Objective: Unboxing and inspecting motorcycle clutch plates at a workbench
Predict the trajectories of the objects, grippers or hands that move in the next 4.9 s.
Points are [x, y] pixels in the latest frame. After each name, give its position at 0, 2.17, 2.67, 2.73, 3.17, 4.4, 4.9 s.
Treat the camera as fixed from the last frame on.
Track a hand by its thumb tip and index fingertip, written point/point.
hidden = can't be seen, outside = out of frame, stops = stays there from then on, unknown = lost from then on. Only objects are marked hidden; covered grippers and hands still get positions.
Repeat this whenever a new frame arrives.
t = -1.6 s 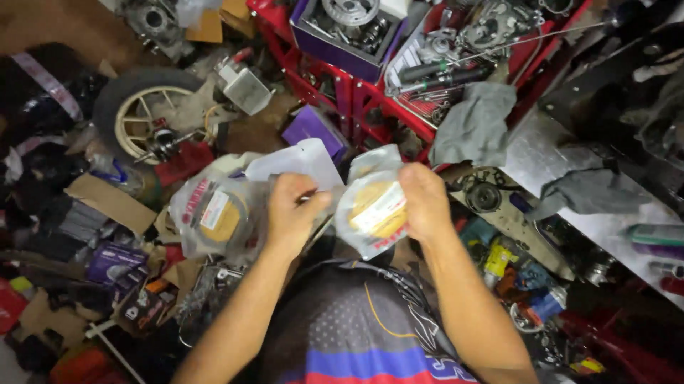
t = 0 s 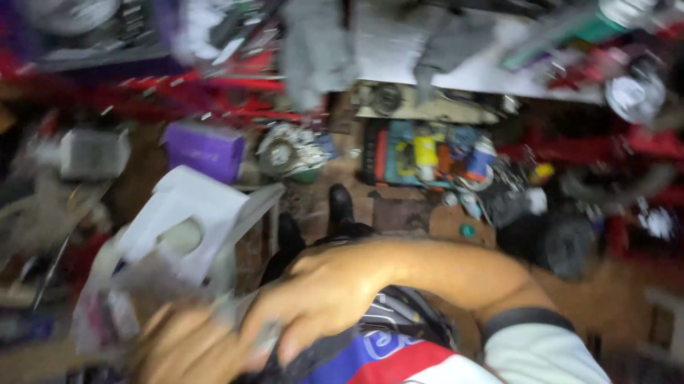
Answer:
clear Yamaha bag with yellow paper: [248, 325] outside [528, 317] [520, 317] [495, 312] [506, 306] [560, 251]
toothed steel clutch plate: hidden hidden [527, 321] [518, 323] hidden [515, 302] [425, 285]
right hand: [288, 359]/[249, 344] outside [557, 347]/[555, 333] [549, 341]/[558, 328] [525, 357]/[510, 350] [534, 289]/[522, 285] [573, 238]/[564, 234]

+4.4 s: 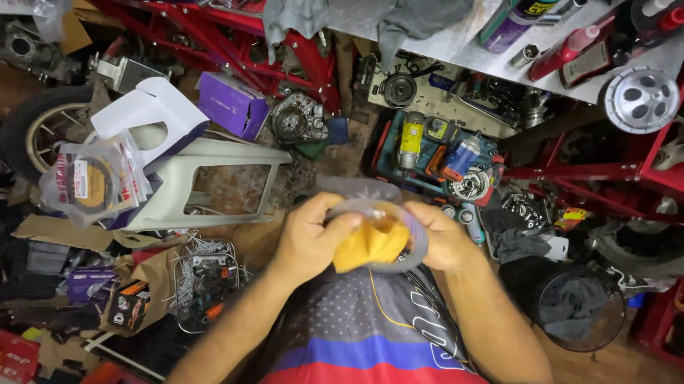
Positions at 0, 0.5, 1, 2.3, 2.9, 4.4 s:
clear Yamaha bag with yellow paper: [371, 239] [509, 256] hidden hidden hidden hidden
toothed steel clutch plate: [376, 234] [314, 210] [264, 214] [213, 3] outside outside
clear Yamaha bag with yellow paper: [92, 182] [92, 182] [92, 182] [66, 175] [70, 176] [6, 176]
toothed steel clutch plate: [91, 183] [91, 183] [91, 183] [71, 171] [50, 175] hidden
left hand: [355, 218]/[346, 213] [297, 197]/[294, 191] [248, 201]/[252, 203] [118, 183]/[99, 178] [28, 202]/[30, 201] [40, 184]/[35, 191]
right hand: [403, 229]/[396, 225] [524, 243]/[521, 241] [472, 218]/[473, 202] [257, 18]/[253, 17] [249, 8]/outside outside

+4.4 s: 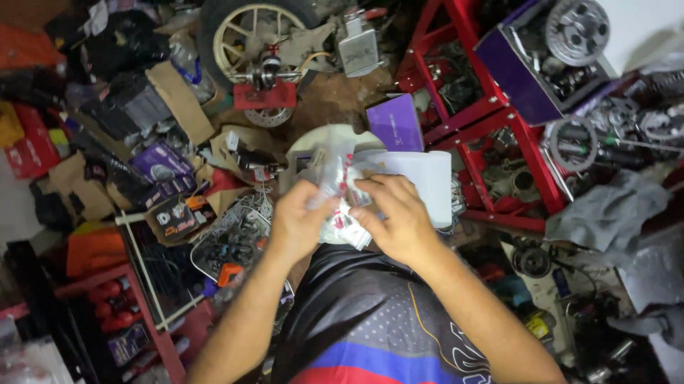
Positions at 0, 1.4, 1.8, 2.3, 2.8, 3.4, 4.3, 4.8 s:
clear Yamaha bag with yellow paper: [340, 192] [475, 262] [496, 279] [518, 298] [504, 290] [553, 318] [485, 321] [565, 370]
toothed steel clutch plate: hidden [488, 270] [511, 286] [550, 315] [527, 296] [612, 332] [473, 282] [494, 290]
left hand: [341, 204]/[329, 203] [439, 231]/[430, 248] [484, 284]/[481, 277] [492, 282]/[476, 274] [459, 259]/[454, 272] [475, 268]/[467, 272] [431, 273]/[435, 258] unknown
right hand: [354, 212]/[358, 187] [488, 252]/[479, 238] [478, 275]/[470, 232] [535, 298]/[519, 302] [528, 309]/[510, 312] [584, 337]/[556, 317] [513, 340]/[499, 327] [547, 373]/[546, 356]

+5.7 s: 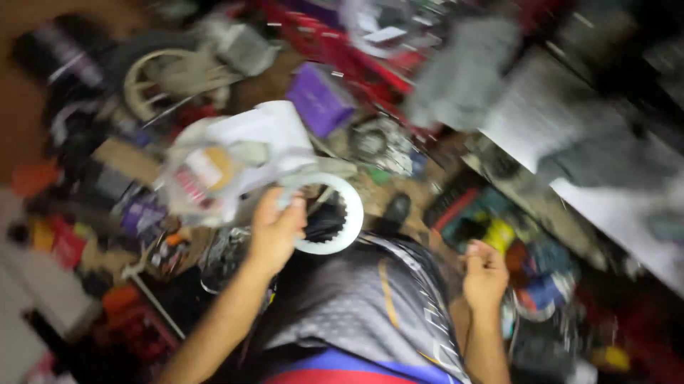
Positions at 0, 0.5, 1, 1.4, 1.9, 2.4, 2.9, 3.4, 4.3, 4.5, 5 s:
toothed steel clutch plate: [321, 213] [275, 193] [387, 27] [373, 19] stops
clear Yamaha bag with yellow paper: [203, 176] [203, 176] [199, 165] [199, 169] [218, 178] [199, 185] [205, 173] [204, 180] [204, 186] [214, 190] [256, 174]
toothed steel clutch plate: [208, 171] [208, 171] [209, 163] [209, 165] [219, 172] [199, 174] [204, 167] [203, 178] [197, 180] [211, 180] [253, 170]
left hand: [300, 200]/[300, 195] [244, 197]/[228, 175] [212, 191]/[206, 182] [229, 184]/[215, 173] [197, 163]/[200, 161] [184, 157]/[190, 161] [171, 163]/[179, 175] [187, 179]/[186, 195] [205, 176]/[206, 198] [214, 171]/[211, 195] [225, 173]/[233, 170]
right hand: [471, 249]/[472, 243] [310, 188]/[304, 189] [408, 49]/[401, 50] [342, 102]/[340, 96] [212, 183]/[218, 149] [176, 172]/[186, 174] [206, 168]/[209, 161] [210, 172]/[226, 173] [166, 169]/[168, 166] [181, 161]/[193, 163] [262, 174]/[273, 177]

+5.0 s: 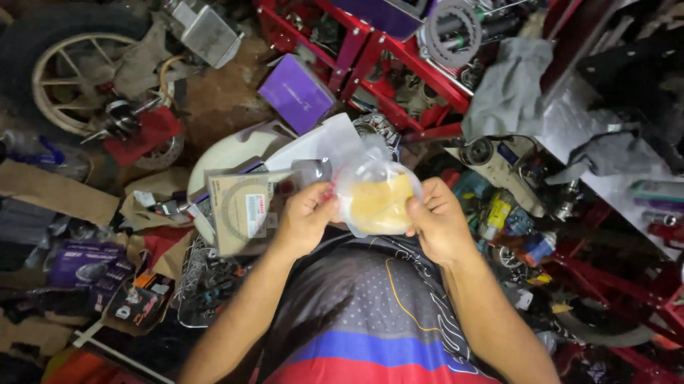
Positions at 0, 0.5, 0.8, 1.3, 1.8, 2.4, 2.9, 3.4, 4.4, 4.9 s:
clear Yamaha bag with yellow paper: [374, 199] [400, 192] [367, 188] [342, 219] [422, 204] [535, 298] hidden hidden hidden hidden
toothed steel clutch plate: [378, 196] [415, 172] [492, 96] [452, 31] [458, 29] stops
tan Yamaha friction plate packet: [248, 211] [248, 211] [248, 211] [248, 211] [248, 211] [248, 211] [248, 211] [266, 201] [281, 209] [345, 196]
left hand: [337, 203]/[342, 197] [381, 209]/[358, 191] [365, 216]/[343, 203] [346, 248]/[324, 232] [406, 219]/[406, 204] [396, 244]/[387, 222] [397, 244]/[388, 225] [297, 225]/[257, 206] [253, 228]/[242, 211] [313, 238]/[310, 244]
right hand: [409, 201]/[417, 203] [460, 184]/[458, 191] [534, 106]/[531, 114] [448, 52]/[452, 57] [437, 235]/[421, 199] [531, 297]/[526, 283] [550, 299]/[554, 304] [453, 217]/[455, 200] [311, 182]/[314, 196] [385, 155]/[371, 170]

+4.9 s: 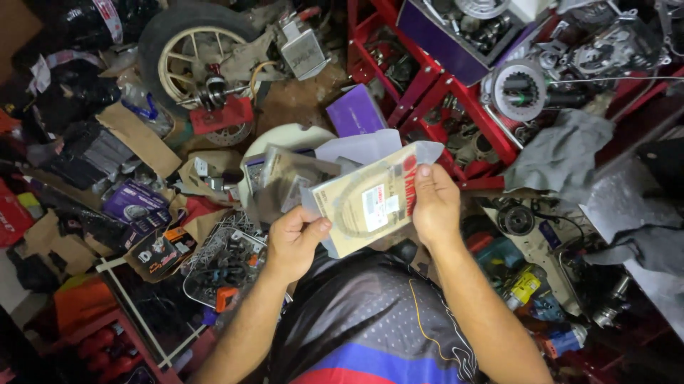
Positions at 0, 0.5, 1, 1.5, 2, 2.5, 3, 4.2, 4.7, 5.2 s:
tan Yamaha friction plate packet: [371, 201] [401, 252] [422, 276] [420, 267] [431, 266] [426, 244] [428, 257] [430, 249] [468, 268] [497, 307]
left hand: [332, 220]/[327, 226] [403, 237]/[403, 228] [416, 277]/[421, 263] [412, 259]/[416, 261] [418, 257]/[413, 253] [426, 264]/[421, 266] [432, 269]/[418, 266] [409, 262]/[404, 232] [448, 259]/[450, 236] [493, 299]/[491, 294]
right hand: [419, 167]/[402, 179] [435, 235]/[432, 219] [453, 248]/[457, 257] [433, 265]/[441, 258] [446, 270]/[454, 262] [428, 274]/[446, 259] [432, 272]/[451, 283] [485, 248]/[489, 245] [529, 287]/[535, 286] [564, 331]/[570, 333]

